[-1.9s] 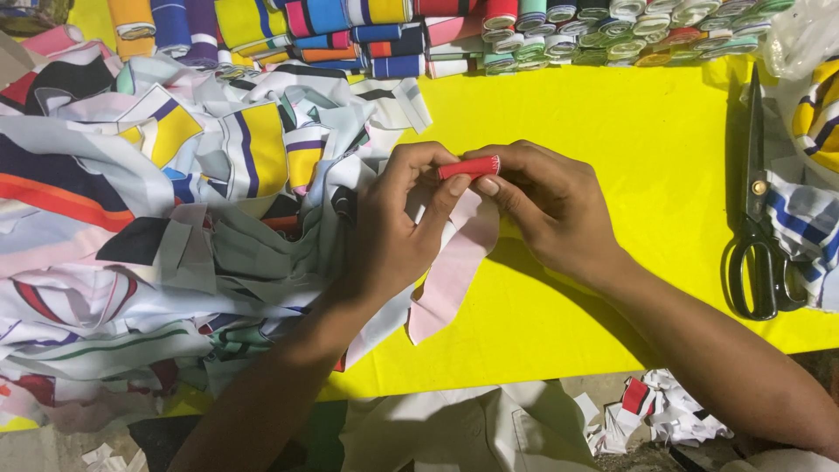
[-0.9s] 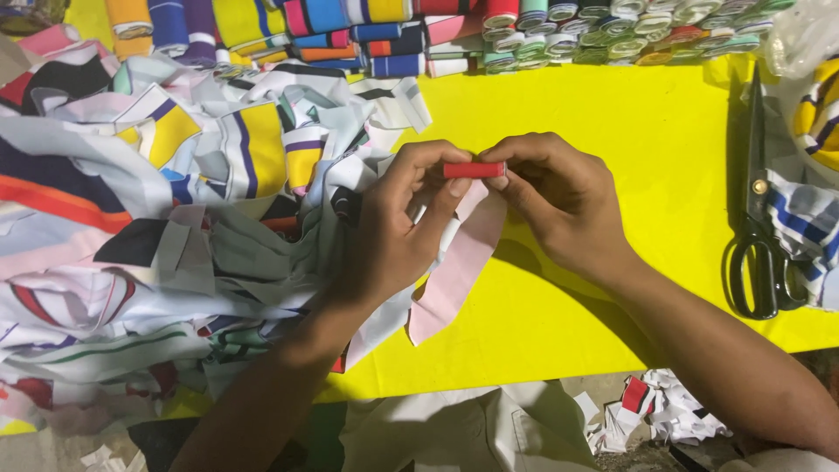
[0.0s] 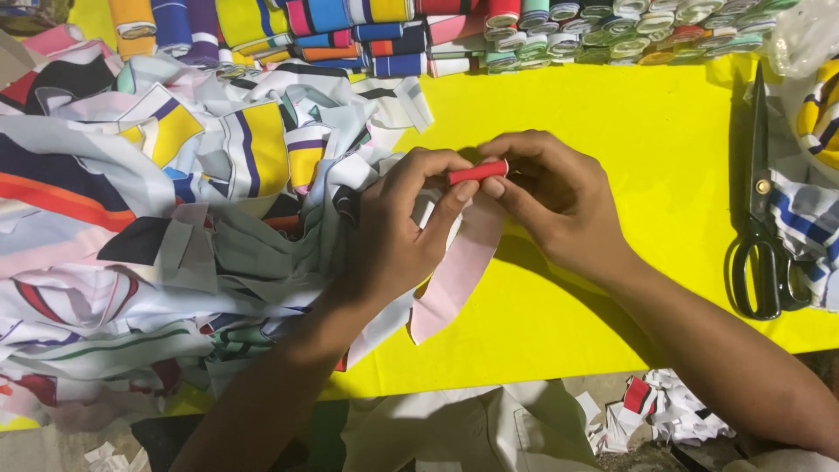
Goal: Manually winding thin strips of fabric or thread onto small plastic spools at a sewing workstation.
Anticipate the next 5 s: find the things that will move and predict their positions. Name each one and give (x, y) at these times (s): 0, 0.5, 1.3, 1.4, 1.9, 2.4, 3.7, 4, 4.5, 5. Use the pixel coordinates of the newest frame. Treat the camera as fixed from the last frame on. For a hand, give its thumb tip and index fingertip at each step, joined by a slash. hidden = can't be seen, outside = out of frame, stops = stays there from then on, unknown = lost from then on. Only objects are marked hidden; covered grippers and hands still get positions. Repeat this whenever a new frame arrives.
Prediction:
red fabric strip with pale pink back: (477, 172) (474, 171) (473, 171) (472, 170) (488, 158) (530, 117) (482, 184) (474, 173) (473, 169) (476, 182)
left hand: (473, 191)/(464, 167) (467, 188)/(461, 161) (468, 188)/(463, 174) (467, 187)/(462, 168) (492, 210)/(469, 158) (510, 257)/(488, 259) (483, 220)/(474, 168) (475, 195)/(466, 163) (467, 188)/(455, 159) (471, 201)/(464, 167)
right hand: (489, 183)/(482, 156) (488, 180)/(479, 164) (488, 185)/(488, 149) (489, 184)/(485, 143) (506, 163)/(498, 146) (550, 126)/(552, 108) (508, 177)/(496, 167) (489, 186)/(485, 141) (489, 181)/(476, 163) (490, 185)/(479, 169)

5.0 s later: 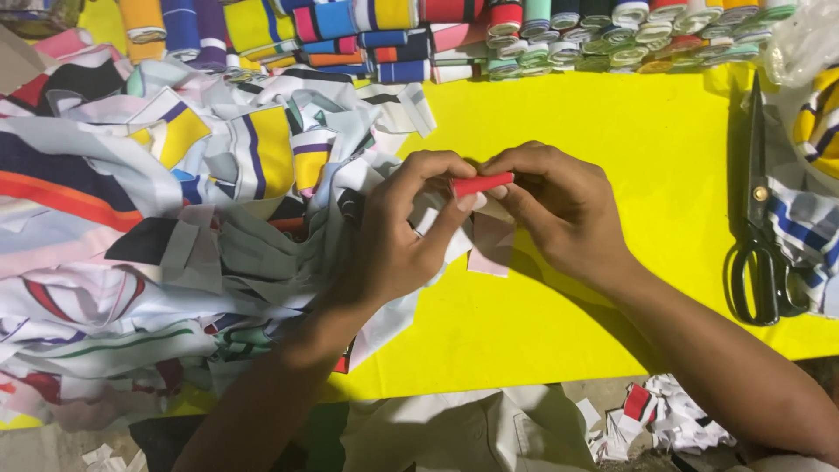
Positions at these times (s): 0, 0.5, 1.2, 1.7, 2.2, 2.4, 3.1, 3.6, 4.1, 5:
red fabric strip with pale pink back: (481, 184) (479, 175) (483, 175) (481, 183) (470, 197) (472, 190) (480, 173) (470, 175) (474, 170) (483, 174)
left hand: (477, 203)/(470, 169) (476, 201)/(462, 155) (479, 194)/(467, 166) (486, 212)/(464, 148) (493, 218)/(478, 145) (489, 216)/(472, 142) (472, 193)/(464, 162) (467, 189)/(451, 148) (472, 191)/(466, 158) (479, 201)/(464, 157)
right hand: (495, 187)/(484, 171) (491, 185)/(482, 159) (492, 192)/(486, 161) (495, 194)/(489, 169) (481, 209)/(471, 180) (482, 201)/(477, 174) (492, 186)/(491, 163) (494, 197)/(481, 170) (493, 179)/(483, 143) (501, 182)/(492, 160)

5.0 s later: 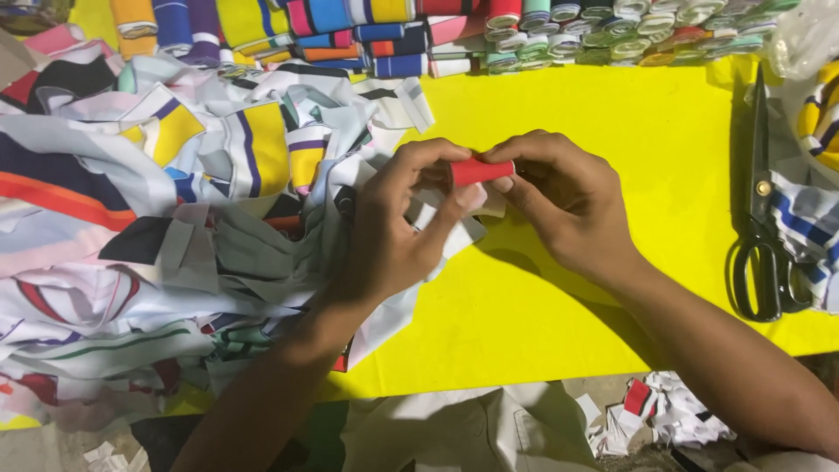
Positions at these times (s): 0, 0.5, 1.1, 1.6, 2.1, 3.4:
left hand: (477, 199)/(462, 154) (481, 192)/(468, 156) (465, 186)/(460, 151) (474, 191)/(460, 154) (470, 187)/(459, 152) (483, 190)/(465, 160)

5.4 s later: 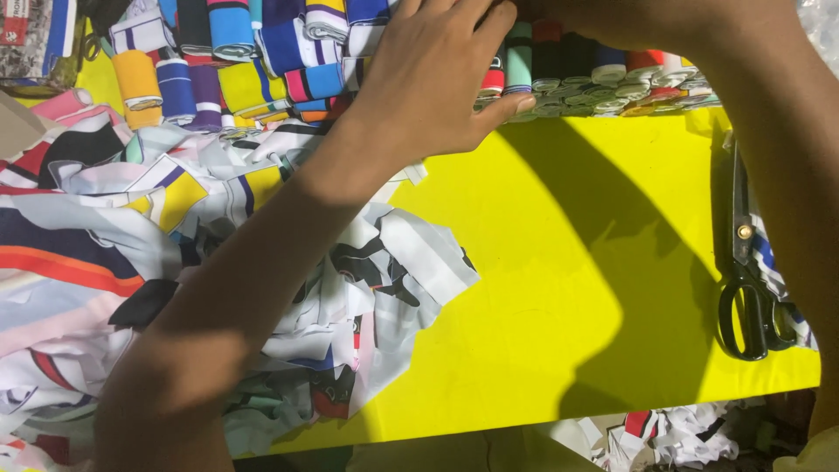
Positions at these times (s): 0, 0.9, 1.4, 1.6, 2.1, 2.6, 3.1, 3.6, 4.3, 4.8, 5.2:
yellow purple-striped fabric strip with white back: hidden hidden hidden hidden hidden hidden (246, 359) (330, 335) (368, 363) (354, 359) (455, 313)
gray fabric with navy and orange stripes: (66, 256) (66, 256) (73, 244) (96, 227) (90, 248) stops
black fabric scrap with white edge: (144, 303) (144, 303) (144, 303) (144, 303) (203, 295) (247, 241) (265, 225) stops
left hand: (530, 95)/(510, 14) (493, 113)/(483, 47) (292, 375)/(290, 362) (172, 407)/(183, 382) (206, 368)/(164, 359) (215, 344)/(199, 356) (259, 426)/(279, 378) (254, 348)/(291, 292) (324, 359)/(338, 329) (268, 353)/(314, 293) (380, 266)/(434, 225)

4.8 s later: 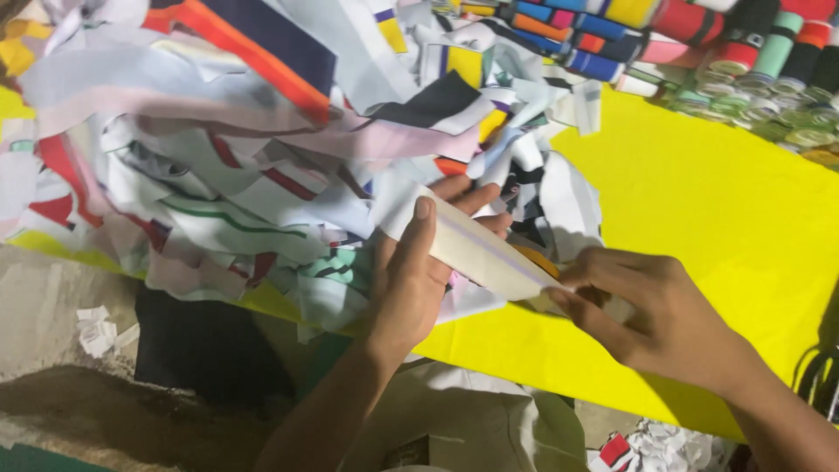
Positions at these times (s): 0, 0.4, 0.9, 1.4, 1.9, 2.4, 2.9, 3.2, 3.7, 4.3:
yellow purple-striped fabric strip with white back: (482, 256) (593, 253) (655, 257) (631, 235) (634, 230) (635, 230) (634, 223) (639, 223) (638, 217) (636, 213)
left hand: (430, 208)/(465, 179) (610, 158)/(639, 153) (717, 181)/(755, 117) (655, 185)/(649, 139) (648, 181)/(661, 115) (638, 194)/(657, 170) (632, 169)/(655, 169) (643, 176)/(653, 175) (657, 189)/(649, 167) (657, 182)/(647, 161)
right hand: (555, 305)/(556, 297) (641, 357)/(626, 336) (677, 199)/(708, 161) (647, 195)/(675, 157) (653, 196)/(670, 151) (667, 196)/(691, 170) (683, 195)/(665, 185) (698, 198)/(661, 190) (658, 191)/(668, 161) (662, 190)/(662, 172)

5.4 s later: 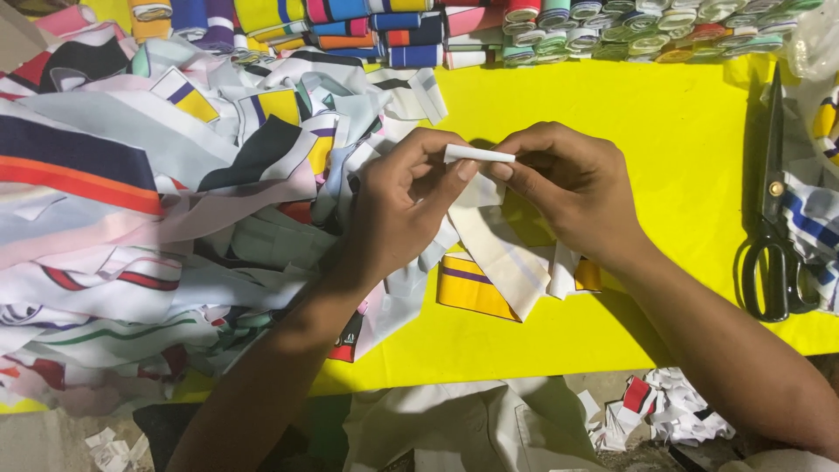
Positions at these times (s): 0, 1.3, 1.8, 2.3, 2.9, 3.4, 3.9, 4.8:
left hand: (474, 172)/(465, 149) (476, 178)/(465, 149) (469, 173)/(465, 151) (455, 182)/(466, 165) (473, 176)/(466, 136) (466, 174)/(467, 148) (452, 176)/(466, 164) (471, 176)/(467, 149)
right hand: (497, 171)/(496, 157) (500, 168)/(499, 144) (495, 168)/(493, 151) (522, 175)/(492, 163) (490, 177)/(488, 146) (491, 176)/(484, 156) (515, 170)/(489, 167) (494, 169)/(494, 150)

